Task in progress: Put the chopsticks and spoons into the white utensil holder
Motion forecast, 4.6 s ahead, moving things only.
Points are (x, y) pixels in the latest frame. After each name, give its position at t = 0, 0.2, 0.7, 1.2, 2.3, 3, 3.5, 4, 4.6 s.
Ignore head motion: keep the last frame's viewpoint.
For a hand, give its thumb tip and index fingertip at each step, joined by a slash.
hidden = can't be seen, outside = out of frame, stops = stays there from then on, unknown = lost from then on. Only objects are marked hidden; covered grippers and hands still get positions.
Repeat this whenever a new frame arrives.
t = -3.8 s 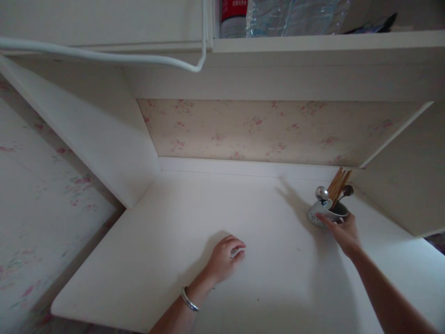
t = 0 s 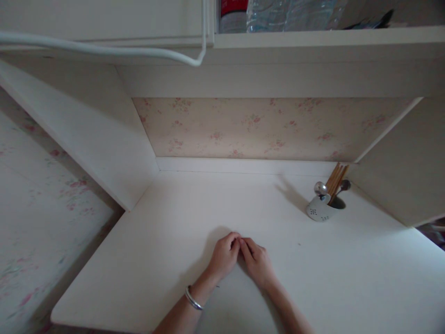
white perforated utensil holder: (325, 209) (325, 209) (325, 209) (325, 209) (325, 209) (325, 209) (325, 209) (326, 207) (234, 254)
bunch of chopsticks and spoons: (333, 185) (333, 185) (333, 185) (333, 185) (333, 185) (333, 185) (333, 185) (333, 185) (214, 223)
left hand: (239, 239)/(245, 240) (239, 240)/(245, 241) (239, 239)/(245, 240) (239, 239)/(245, 240) (239, 239)/(245, 241) (239, 239)/(245, 241) (242, 239)/(245, 244) (244, 241)/(245, 242) (225, 231)/(228, 221)
right hand: (242, 242)/(236, 244) (242, 242)/(236, 244) (242, 242)/(236, 243) (242, 242)/(236, 244) (242, 242)/(236, 244) (242, 242)/(235, 243) (321, 215)/(348, 222) (308, 207)/(334, 203) (232, 267)/(232, 237)

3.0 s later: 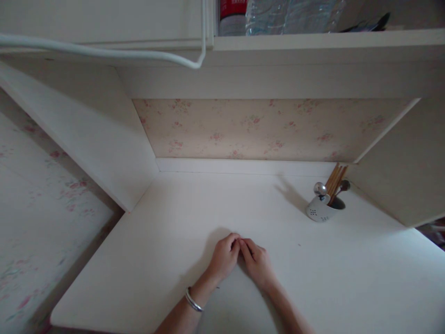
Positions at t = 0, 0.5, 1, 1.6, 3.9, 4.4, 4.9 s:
white perforated utensil holder: (325, 209) (325, 209) (325, 207) (234, 256) (260, 271) stops
bunch of chopsticks and spoons: (333, 186) (333, 186) (333, 186) (214, 223) (177, 202) (177, 200) (176, 198)
left hand: (239, 240)/(245, 241) (242, 240)/(245, 245) (244, 242)/(245, 243) (225, 232)/(228, 221) (182, 180)/(178, 179) unknown
right hand: (242, 243)/(235, 244) (320, 216)/(347, 223) (307, 207)/(334, 204) (232, 268)/(232, 238) (263, 262)/(250, 262) stops

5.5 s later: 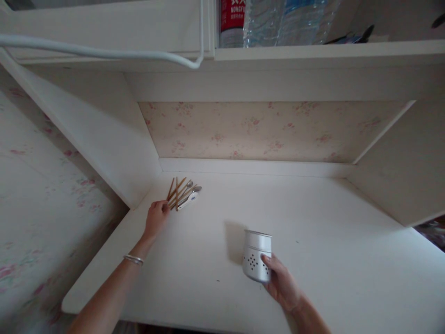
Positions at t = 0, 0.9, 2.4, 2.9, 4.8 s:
white perforated utensil holder: (257, 256) (209, 182) stops
left hand: (169, 206)/(169, 203) (196, 256)/(200, 257) (235, 240)/(231, 247) (234, 241)/(232, 247) (237, 243)/(232, 250)
right hand: (262, 254)/(251, 246) (205, 189)/(214, 178) (237, 240)/(230, 240) (236, 240)/(230, 240) (268, 268)/(263, 258)

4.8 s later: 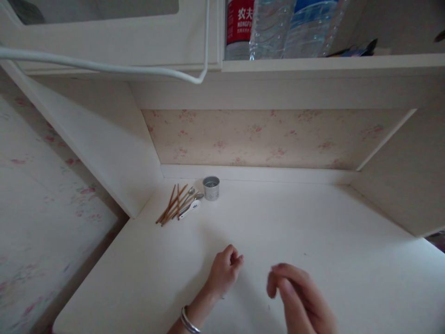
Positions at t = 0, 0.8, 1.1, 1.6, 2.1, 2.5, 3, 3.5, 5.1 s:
white perforated utensil holder: (211, 188) (211, 188) (211, 188) (211, 188) (211, 188) (211, 188) (211, 188) (210, 189) (256, 230)
right hand: (279, 287)/(272, 275) (243, 265)/(239, 269) (243, 265)/(239, 268) (243, 266)/(239, 268) (243, 267)/(238, 269) (243, 267)/(239, 268) (235, 232)/(231, 231) (210, 200)/(214, 185) (270, 250)/(270, 235)

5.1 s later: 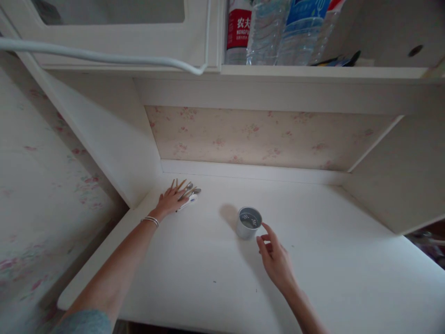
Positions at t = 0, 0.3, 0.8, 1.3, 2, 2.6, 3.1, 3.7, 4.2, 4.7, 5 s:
white perforated utensil holder: (248, 224) (248, 224) (248, 224) (248, 224) (248, 224) (248, 224) (243, 235) stops
bunch of chopsticks and spoons: hidden (184, 200) (196, 221) (205, 227) (198, 232) (203, 227) stops
wooden chopstick: hidden hidden hidden hidden hidden (187, 234) (219, 202) (236, 198) (238, 210) stops
right hand: (260, 240)/(261, 227) (267, 255)/(269, 246) (263, 255)/(263, 248) (263, 256)/(261, 249) (264, 256)/(265, 250) (237, 231)/(252, 216) (235, 243)/(246, 227) stops

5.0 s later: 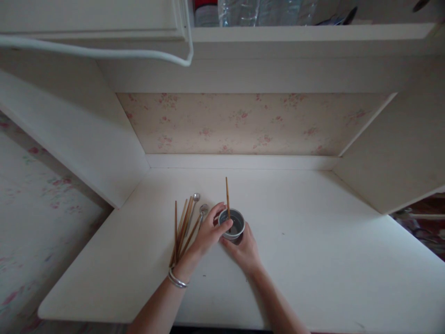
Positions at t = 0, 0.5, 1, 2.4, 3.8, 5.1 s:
white perforated utensil holder: (232, 225) (230, 226) (233, 229) (232, 231) (232, 232) (238, 234)
wooden chopstick: (228, 205) (228, 204) (229, 206) (231, 208) (238, 203) (235, 212)
wooden chopstick: (176, 230) (176, 230) (169, 224) (255, 197) (233, 209) (237, 211)
left hand: (232, 221)/(227, 205) (239, 240)/(229, 213) (240, 245)/(230, 217) (239, 248)/(227, 214) (236, 248)/(226, 216) (183, 224)/(184, 222)
right hand: (225, 238)/(234, 217) (237, 242)/(246, 221) (168, 254)/(166, 249) (249, 203)/(249, 200) (235, 208)/(233, 208) (228, 245)/(238, 223)

